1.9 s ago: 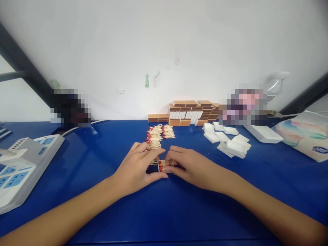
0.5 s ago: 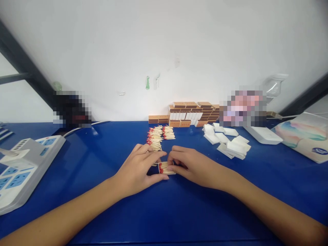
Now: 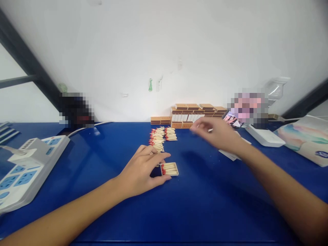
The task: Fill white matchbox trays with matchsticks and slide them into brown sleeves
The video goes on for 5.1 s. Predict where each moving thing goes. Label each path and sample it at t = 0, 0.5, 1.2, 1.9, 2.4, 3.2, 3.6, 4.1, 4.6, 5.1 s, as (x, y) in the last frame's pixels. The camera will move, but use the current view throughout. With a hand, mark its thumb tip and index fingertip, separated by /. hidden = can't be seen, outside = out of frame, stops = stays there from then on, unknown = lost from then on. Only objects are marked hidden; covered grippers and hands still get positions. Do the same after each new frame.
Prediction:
white matchbox tray: (170, 169) (168, 166) (160, 147) (159, 146) (159, 147) (150, 154) hidden hidden hidden hidden
brown matchbox sleeve: (207, 106) (205, 106) (173, 141) (173, 142) (172, 144) (160, 156) (160, 153) (148, 133) (164, 116) (166, 116)
left hand: (169, 176)/(171, 156) (169, 173)/(169, 154) (160, 155)/(156, 141) (159, 154)/(156, 141) (158, 154)/(156, 141) (167, 168)/(162, 142) (167, 165)/(166, 135) (157, 136)/(153, 126) (164, 119)/(164, 112) (162, 115)/(162, 113)
right hand: (193, 130)/(194, 132) (210, 105)/(214, 111) (178, 134)/(183, 144) (179, 135)/(183, 149) (179, 138)/(184, 152) (165, 158)/(157, 147) (167, 155)/(160, 143) (168, 153)/(162, 145) (169, 152)/(166, 153) (170, 153)/(169, 159)

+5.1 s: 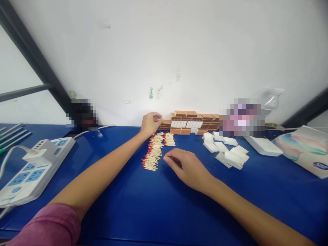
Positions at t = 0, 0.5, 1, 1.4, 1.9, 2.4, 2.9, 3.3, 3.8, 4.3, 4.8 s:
white matchbox tray: hidden hidden (207, 138) (165, 168) stops
bunch of red-tipped matchsticks: hidden hidden hidden hidden hidden hidden (170, 146) (171, 148) (173, 150) stops
left hand: (162, 120)/(162, 118) (152, 149)/(154, 147) (155, 161)/(158, 156) (160, 168)/(160, 156) (163, 174)/(162, 162) (164, 176)/(163, 163) stops
right hand: (166, 157)/(166, 163) (204, 134)/(207, 137) (204, 136)/(208, 141) (171, 169)/(174, 172) (170, 145)/(171, 144) (171, 147)/(173, 147) (171, 148)/(174, 149) (173, 149)/(177, 151) (175, 150)/(179, 152) stops

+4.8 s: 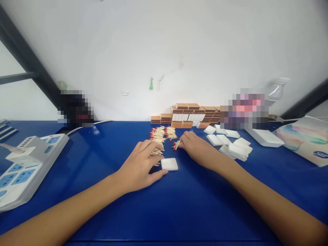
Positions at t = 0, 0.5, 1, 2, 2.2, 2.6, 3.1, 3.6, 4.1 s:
bunch of red-tipped matchsticks: (177, 144) (178, 145) (179, 144) (167, 162) (167, 165) (168, 165) (170, 166) (170, 166) (169, 164)
few red-tipped matchsticks: hidden hidden hidden hidden hidden hidden (178, 149) (178, 151) (173, 154)
right hand: (179, 145)/(182, 147) (180, 144)/(183, 145) (181, 144)/(185, 145) (172, 160)/(173, 166) (172, 161)/(172, 164) (175, 163)/(177, 168) (184, 150)/(179, 144) (181, 148)/(182, 153) (179, 151)/(179, 155)

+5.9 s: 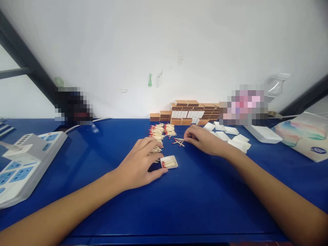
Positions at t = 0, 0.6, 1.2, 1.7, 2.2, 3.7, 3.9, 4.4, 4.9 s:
right hand: (184, 138)/(186, 140) (185, 141)/(185, 142) (183, 140)/(187, 145) (177, 144)/(179, 145) (179, 144)/(183, 141) (180, 139)/(181, 138) (182, 138)/(182, 140) (173, 145)/(171, 145) (173, 137)/(170, 137)

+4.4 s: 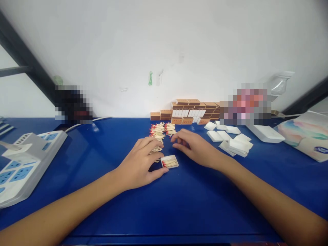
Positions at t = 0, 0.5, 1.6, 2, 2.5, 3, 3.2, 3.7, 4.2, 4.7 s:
white matchbox tray: (170, 161) (169, 162) (169, 162) (169, 162) (170, 162) (170, 162) (169, 160) (166, 154) (166, 157) (169, 162)
bunch of red-tipped matchsticks: hidden (172, 134) (172, 137) (173, 138) (173, 138) (174, 140) (174, 140) (173, 141) (166, 156) (168, 161)
left hand: (167, 169)/(165, 160) (167, 170)/(165, 160) (168, 170)/(164, 160) (168, 170)/(165, 159) (168, 170)/(165, 159) (167, 169)/(165, 159) (166, 167)/(164, 158) (164, 159)/(160, 151) (166, 162)/(164, 153) (167, 168)/(165, 159)
right hand: (174, 145)/(171, 145) (173, 137)/(170, 136) (174, 137)/(175, 137) (174, 138)/(176, 139) (174, 138)/(177, 140) (176, 138)/(178, 140) (177, 138)/(179, 141) (178, 140)/(178, 142) (170, 153)/(171, 156) (171, 156)/(172, 160)

